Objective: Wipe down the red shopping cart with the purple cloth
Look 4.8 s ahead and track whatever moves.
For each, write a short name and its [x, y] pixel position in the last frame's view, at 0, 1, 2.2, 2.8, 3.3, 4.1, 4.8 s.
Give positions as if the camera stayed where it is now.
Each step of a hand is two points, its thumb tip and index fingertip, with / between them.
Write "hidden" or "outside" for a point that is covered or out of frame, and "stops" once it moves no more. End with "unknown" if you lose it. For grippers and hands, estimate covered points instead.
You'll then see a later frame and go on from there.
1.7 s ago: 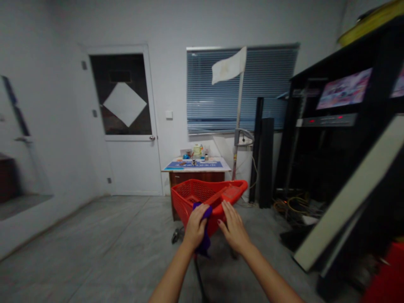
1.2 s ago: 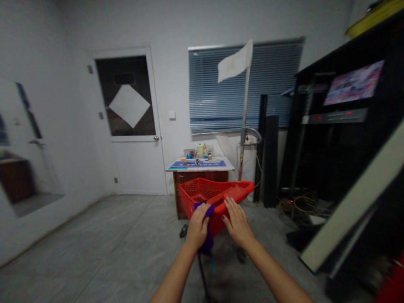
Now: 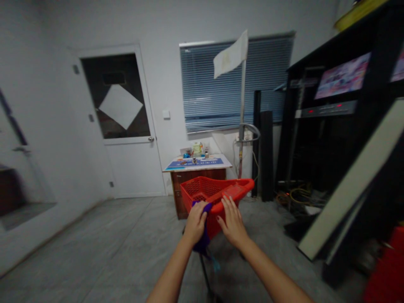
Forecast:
purple cloth: [202, 229] [202, 230] [186, 220] [181, 219] [181, 217] [186, 212] [185, 224]
left hand: [205, 211]/[207, 203] [206, 212]/[210, 203] [190, 212]/[195, 203] [193, 210]/[197, 202] [197, 210]/[202, 202] stops
right hand: [219, 215]/[223, 198] [217, 216]/[222, 198] [204, 219]/[203, 202] [204, 222]/[207, 203] stops

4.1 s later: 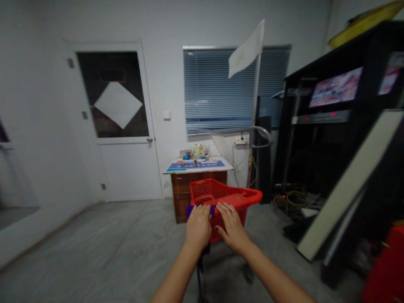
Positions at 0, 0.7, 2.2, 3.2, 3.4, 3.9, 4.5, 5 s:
purple cloth: [196, 216] [196, 230] [193, 226] [196, 225] [190, 227] [192, 225] [195, 226] [185, 230]
left hand: [207, 214]/[211, 207] [208, 215]/[212, 206] [208, 214]/[209, 203] [213, 213]/[214, 203] [203, 215]/[203, 204] [207, 214]/[208, 204] [212, 214]/[212, 204] [196, 215]/[197, 206]
right hand: [215, 226]/[217, 206] [215, 228]/[216, 206] [228, 209]/[222, 199] [224, 212]/[219, 202] stops

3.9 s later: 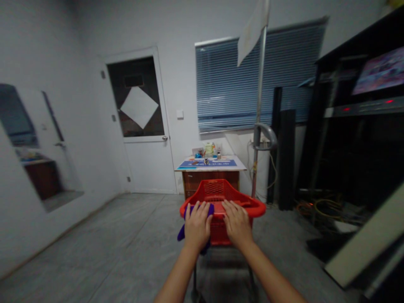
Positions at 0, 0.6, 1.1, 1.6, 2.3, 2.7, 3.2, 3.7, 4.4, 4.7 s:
purple cloth: [192, 224] [195, 225] [185, 227] [191, 226] [195, 227] [189, 226] [197, 227] [194, 228] [194, 232] [193, 233]
left hand: [208, 215]/[210, 204] [213, 215]/[214, 204] [197, 215]/[199, 205] [207, 214]/[209, 204] [210, 213]/[211, 204] [199, 213]/[201, 205] [213, 212]/[216, 204] [205, 212]/[208, 204] [203, 211]/[206, 203] [201, 211]/[204, 203]

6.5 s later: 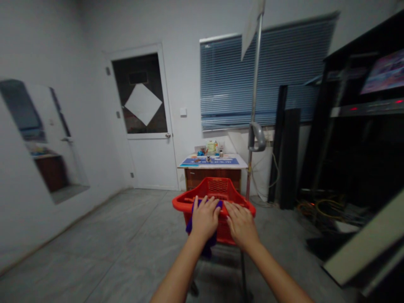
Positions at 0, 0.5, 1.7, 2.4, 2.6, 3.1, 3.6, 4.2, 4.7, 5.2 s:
red shopping cart: [218, 200] [218, 200] [214, 204] [211, 205] [210, 205] [211, 206] [210, 205] [215, 203] stops
purple cloth: [201, 225] [201, 225] [196, 226] [191, 226] [192, 227] [193, 226] [193, 226] [201, 227] [200, 225] [203, 225]
left hand: [217, 208]/[220, 200] [218, 209]/[221, 201] [205, 207]/[209, 200] [196, 203]/[200, 198] [200, 205]/[203, 199] [197, 205]/[201, 198] [197, 207]/[202, 199] [209, 211]/[213, 202] [205, 206]/[210, 199] [209, 208]/[212, 200]

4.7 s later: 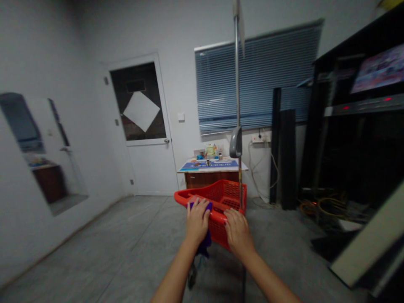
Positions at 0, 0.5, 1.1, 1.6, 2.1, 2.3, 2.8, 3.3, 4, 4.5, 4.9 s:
left hand: [207, 211]/[211, 203] [210, 213]/[213, 203] [213, 216]/[217, 206] [209, 213]/[213, 204] [204, 211]/[208, 202] [214, 217]/[218, 207] [213, 215]/[217, 206] [206, 210]/[210, 202] [206, 210]/[210, 203] [210, 213]/[215, 206] [208, 216]/[212, 208]

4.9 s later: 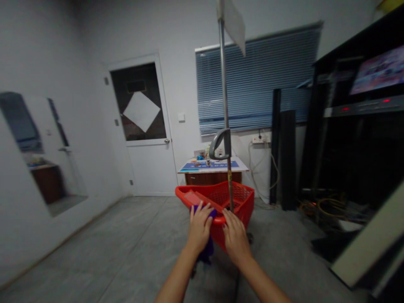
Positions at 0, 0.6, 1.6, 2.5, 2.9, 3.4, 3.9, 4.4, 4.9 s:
red shopping cart: [221, 206] [223, 206] [224, 206] [225, 208] [225, 209] [223, 209] [227, 215] [232, 220] [237, 224]
purple cloth: [204, 233] [203, 233] [205, 232] [201, 235] [199, 238] [197, 235] [183, 237] [174, 224] [175, 222]
left hand: [210, 216]/[214, 209] [210, 216]/[214, 208] [210, 217]/[214, 207] [204, 214]/[208, 207] [208, 215]/[211, 209] [201, 214]/[205, 208] [186, 212]/[191, 207] [190, 217]/[193, 207] [189, 216]/[193, 207]
right hand: [226, 224]/[223, 209] [224, 223]/[221, 208] [220, 222]/[217, 208] [217, 227]/[215, 210] [217, 230]/[216, 213] [224, 216]/[223, 206] [215, 224]/[215, 212] [211, 227]/[210, 214] [210, 231]/[210, 215]

